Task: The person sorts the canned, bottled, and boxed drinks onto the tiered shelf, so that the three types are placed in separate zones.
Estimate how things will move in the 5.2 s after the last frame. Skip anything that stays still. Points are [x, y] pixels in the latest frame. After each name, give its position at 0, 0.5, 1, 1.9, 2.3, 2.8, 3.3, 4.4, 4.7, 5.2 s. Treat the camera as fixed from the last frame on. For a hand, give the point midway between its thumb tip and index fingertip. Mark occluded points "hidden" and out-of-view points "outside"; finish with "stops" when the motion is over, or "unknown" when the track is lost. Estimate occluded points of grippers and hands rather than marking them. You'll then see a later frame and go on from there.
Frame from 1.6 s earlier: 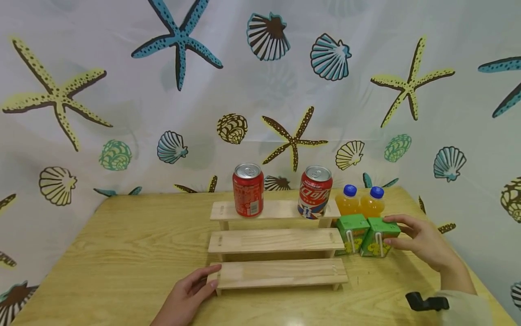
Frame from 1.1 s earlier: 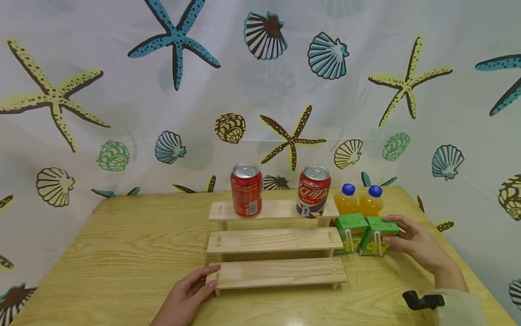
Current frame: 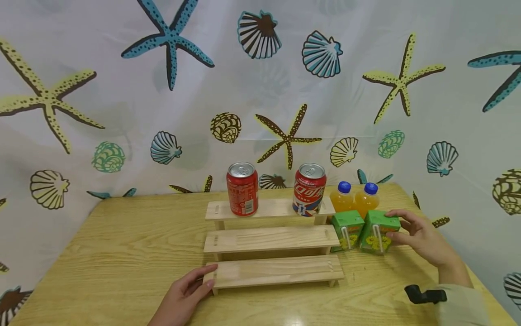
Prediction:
green drink carton with straw: [379, 232] [386, 226] [388, 223] [390, 222] [383, 223] [371, 226] [356, 229] [337, 227] [331, 227] [320, 227]
right hand: [360, 218] [368, 212] [371, 210] [373, 210] [367, 211] [356, 212] [341, 214] [321, 213] [317, 213] [307, 211]

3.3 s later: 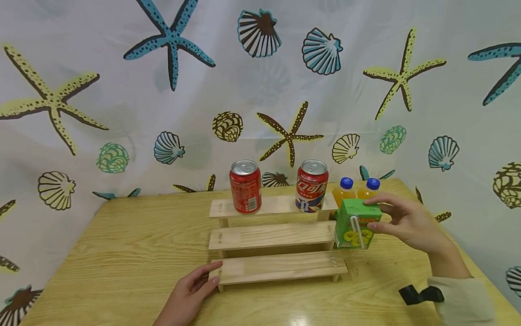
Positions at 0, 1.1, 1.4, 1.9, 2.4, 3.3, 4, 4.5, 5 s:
green drink carton with straw: [357, 225] [339, 223] [333, 223] [322, 223] [316, 224] [294, 229] [280, 226] [271, 228] [262, 227]
right hand: [343, 210] [323, 209] [319, 209] [309, 207] [303, 209] [284, 215] [270, 213] [262, 215] [254, 213]

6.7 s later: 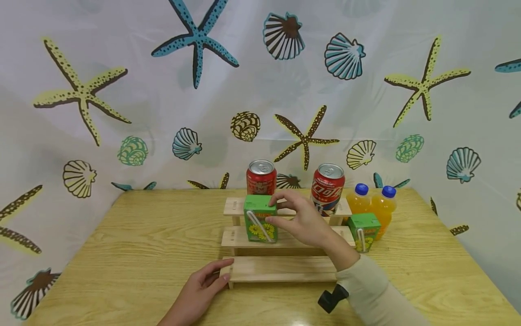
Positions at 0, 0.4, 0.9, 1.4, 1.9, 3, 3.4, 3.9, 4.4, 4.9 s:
right hand: [254, 207] [256, 208] [259, 206] [266, 206] [276, 208] [293, 213] [301, 213] [311, 212] [324, 210] [330, 209]

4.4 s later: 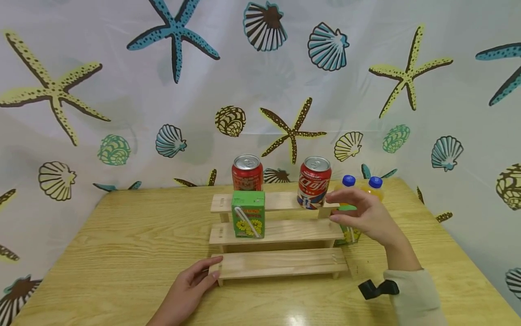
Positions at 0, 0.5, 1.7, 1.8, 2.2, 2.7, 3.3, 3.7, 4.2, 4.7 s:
right hand: [311, 204] [317, 203] [337, 201] [338, 201] [338, 204] [337, 207] [334, 209] [336, 207] [333, 211] [332, 212]

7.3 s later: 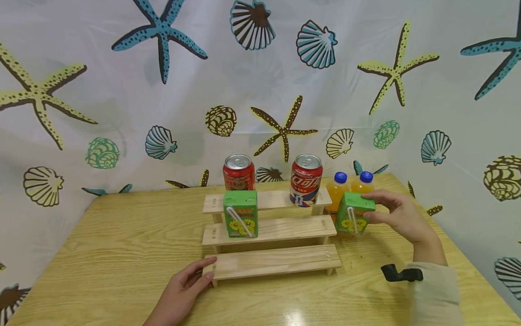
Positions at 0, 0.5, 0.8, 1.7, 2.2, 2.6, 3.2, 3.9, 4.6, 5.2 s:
green drink carton with straw: [355, 214] [356, 211] [356, 207] [348, 207] [340, 209] [334, 209] [328, 212] [322, 214] [312, 214] [311, 213]
right hand: [339, 202] [341, 200] [343, 196] [337, 196] [328, 199] [324, 199] [317, 201] [312, 203] [303, 202] [301, 199]

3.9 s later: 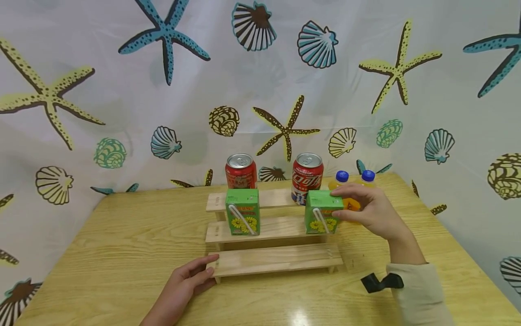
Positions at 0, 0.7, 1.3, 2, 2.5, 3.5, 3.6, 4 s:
green drink carton with straw: [323, 213] [314, 213] stops
right hand: [313, 201] [304, 200] [302, 198] [303, 197] [312, 192] [334, 192] [338, 192] [347, 189]

